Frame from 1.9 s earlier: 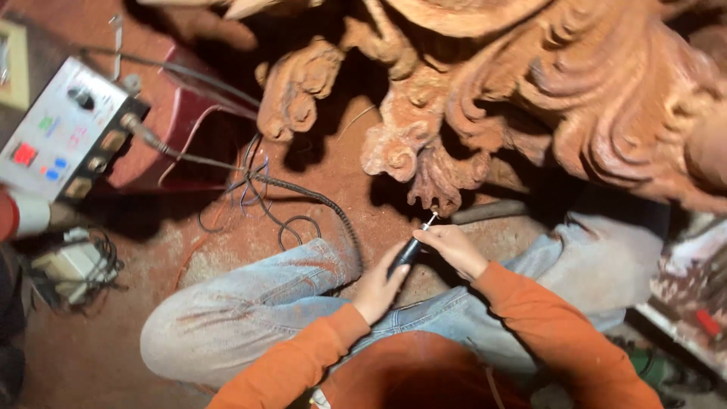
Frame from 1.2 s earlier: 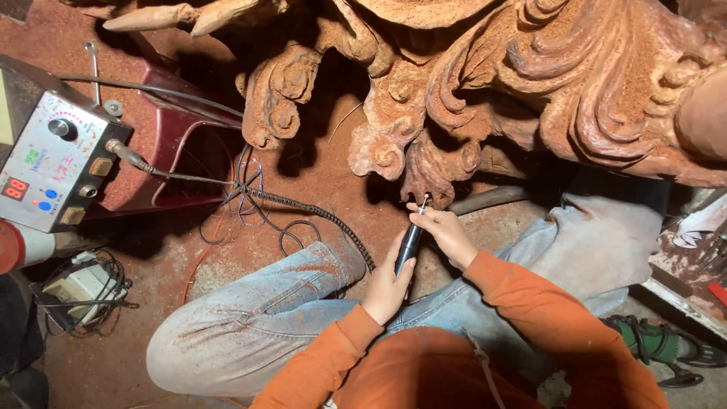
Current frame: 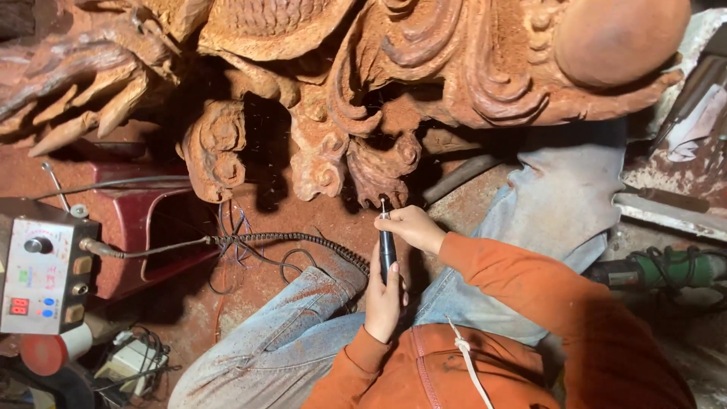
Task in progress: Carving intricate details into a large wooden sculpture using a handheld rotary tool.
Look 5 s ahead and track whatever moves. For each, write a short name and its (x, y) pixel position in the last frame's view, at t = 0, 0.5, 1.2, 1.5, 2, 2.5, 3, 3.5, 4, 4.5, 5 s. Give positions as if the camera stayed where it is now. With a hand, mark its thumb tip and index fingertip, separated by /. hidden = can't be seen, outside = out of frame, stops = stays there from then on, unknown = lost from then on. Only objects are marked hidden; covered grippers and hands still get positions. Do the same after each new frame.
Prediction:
black handheld rotary carving tool: (387, 249) (391, 250) (387, 249) (386, 252) (380, 253) (370, 253) (367, 253) (383, 246) (389, 243) (425, 232) (421, 226)
left hand: (392, 264)/(382, 241) (394, 265)/(383, 243) (392, 264)/(379, 241) (392, 267)/(381, 245) (385, 267)/(374, 241) (373, 267)/(364, 240) (371, 267)/(361, 240) (390, 263)/(375, 238) (398, 261)/(380, 237) (436, 251)/(431, 239) (435, 245)/(432, 239)
right hand: (376, 226)/(397, 239) (379, 225)/(400, 239) (374, 225)/(396, 238) (374, 228)/(397, 240) (371, 230)/(387, 242) (367, 227)/(381, 240) (365, 228)/(373, 238) (375, 221)/(386, 234) (378, 220)/(398, 234) (408, 208)/(411, 211) (404, 206)/(416, 212)

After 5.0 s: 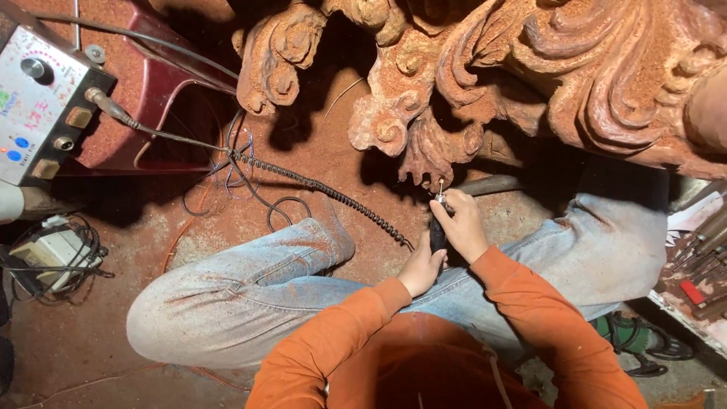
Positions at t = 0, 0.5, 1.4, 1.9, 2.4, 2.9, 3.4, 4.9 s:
left hand: (441, 250)/(439, 244) (427, 264)/(423, 260) (430, 262)/(427, 253) (435, 260)/(430, 251) (432, 256)/(429, 249) (449, 257)/(444, 250) (442, 260)/(437, 251) (425, 253)/(420, 245)
right hand: (433, 202)/(440, 213) (428, 211)/(429, 223) (428, 209)/(430, 219) (428, 208)/(437, 223) (434, 204)/(441, 223) (437, 201)/(442, 219) (433, 201)/(437, 217) (431, 205)/(433, 214)

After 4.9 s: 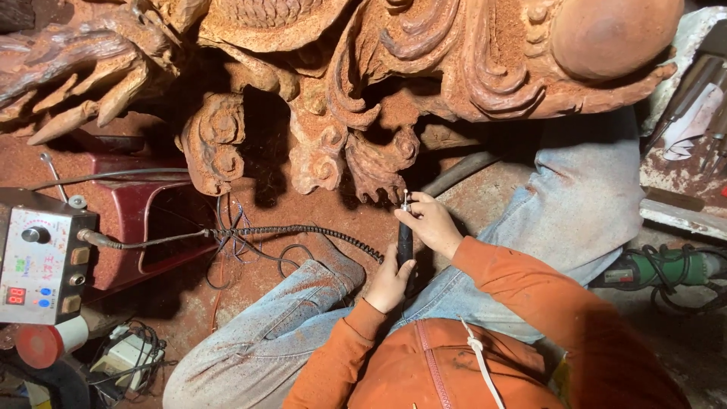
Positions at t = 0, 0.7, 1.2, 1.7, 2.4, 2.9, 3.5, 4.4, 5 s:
black handheld rotary carving tool: (406, 237) (411, 236) (423, 231) (421, 227) (418, 218) (419, 216) stops
left hand: (412, 258)/(406, 251) (418, 256)/(414, 250) (434, 253)/(429, 244) (432, 248)/(428, 239) (432, 237)/(423, 221) (432, 236)/(425, 222) stops
right hand: (396, 213)/(405, 220) (400, 211)/(408, 222) (406, 205)/(417, 216) (407, 201)/(412, 210) (406, 197)/(415, 205) (404, 195)/(419, 205) (402, 197)/(420, 207) (403, 194)/(418, 205) (401, 188)/(411, 199)

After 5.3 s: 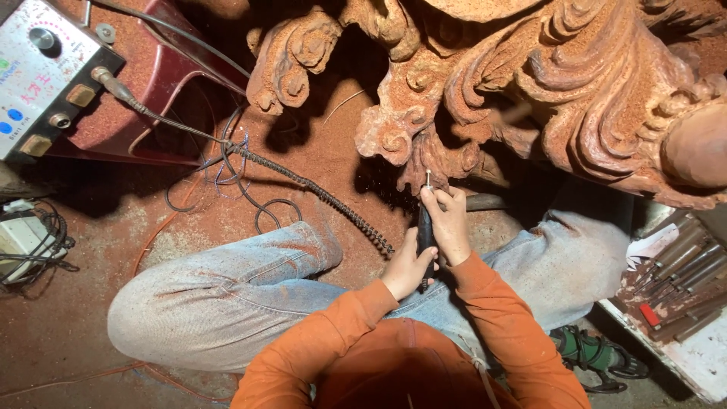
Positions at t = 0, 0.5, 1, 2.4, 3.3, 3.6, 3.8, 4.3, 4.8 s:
black handheld rotary carving tool: (426, 223) (428, 223) (443, 222) (425, 228) (424, 225) (424, 230) (425, 226) stops
left hand: (432, 248)/(426, 235) (436, 247)/(432, 236) (450, 249)/(443, 236) (434, 235)/(438, 240) (435, 235)/(438, 237) (434, 237)/(437, 241) (434, 232)/(437, 237) stops
right hand: (422, 191)/(425, 208) (427, 189)/(428, 202) (439, 192)/(436, 203) (407, 202)/(413, 211) (406, 200)/(416, 216) (405, 202)/(415, 217) (410, 198)/(420, 215) (404, 200)/(414, 212) (400, 198)/(413, 213)

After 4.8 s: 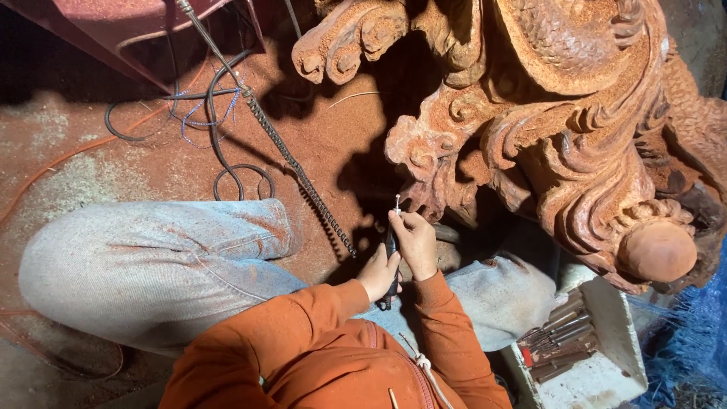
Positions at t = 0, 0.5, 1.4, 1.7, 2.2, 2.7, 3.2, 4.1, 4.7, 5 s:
black handheld rotary carving tool: (392, 243) (393, 245) (392, 237) (390, 233) (392, 223) (398, 214) (391, 224) (383, 226) (384, 224) (380, 234)
left hand: (395, 253)/(394, 258) (397, 253)/(396, 259) (396, 248)/(392, 262) (393, 245)/(388, 260) (393, 234)/(390, 226) (396, 227)/(398, 198) (391, 235)/(392, 206) (383, 237)/(385, 209) (385, 234)/(385, 206) (377, 246)/(377, 219)
right hand: (389, 212)/(394, 230) (391, 213)/(398, 233) (395, 212)/(393, 233) (395, 211)/(392, 233) (401, 202)/(394, 224) (408, 191)/(399, 215) (399, 199)/(393, 223) (392, 202)/(388, 227) (395, 199)/(389, 224) (387, 211)/(384, 234)

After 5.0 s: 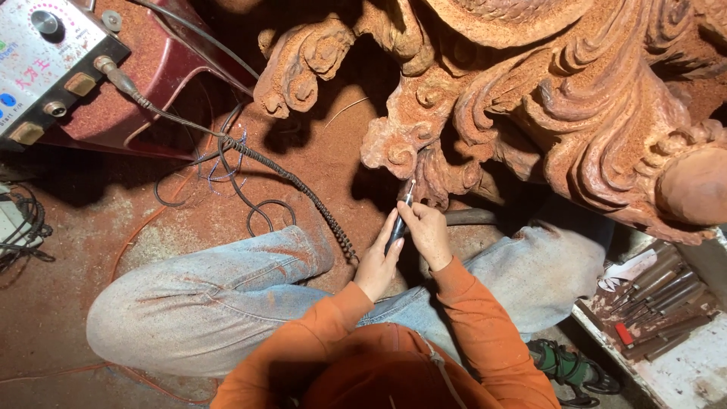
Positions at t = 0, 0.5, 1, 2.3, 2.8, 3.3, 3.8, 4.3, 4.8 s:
black handheld rotary carving tool: (399, 226) (398, 231) (402, 229) (398, 238) (398, 234) (396, 235) (395, 236) (394, 244) (396, 245)
left hand: (398, 238)/(394, 212) (397, 243)/(393, 216) (401, 243)/(395, 214) (398, 252)/(391, 224) (398, 250)/(392, 222) (396, 250)/(390, 222) (394, 249)/(390, 222) (393, 257)/(388, 230) (395, 257)/(389, 232)
right hand: (399, 203)/(404, 225) (398, 207)/(403, 226) (399, 207)/(404, 227) (392, 213)/(399, 231) (396, 212)/(402, 230) (395, 213)/(400, 232) (395, 212)/(402, 233) (391, 221)/(402, 240) (393, 222)/(403, 240)

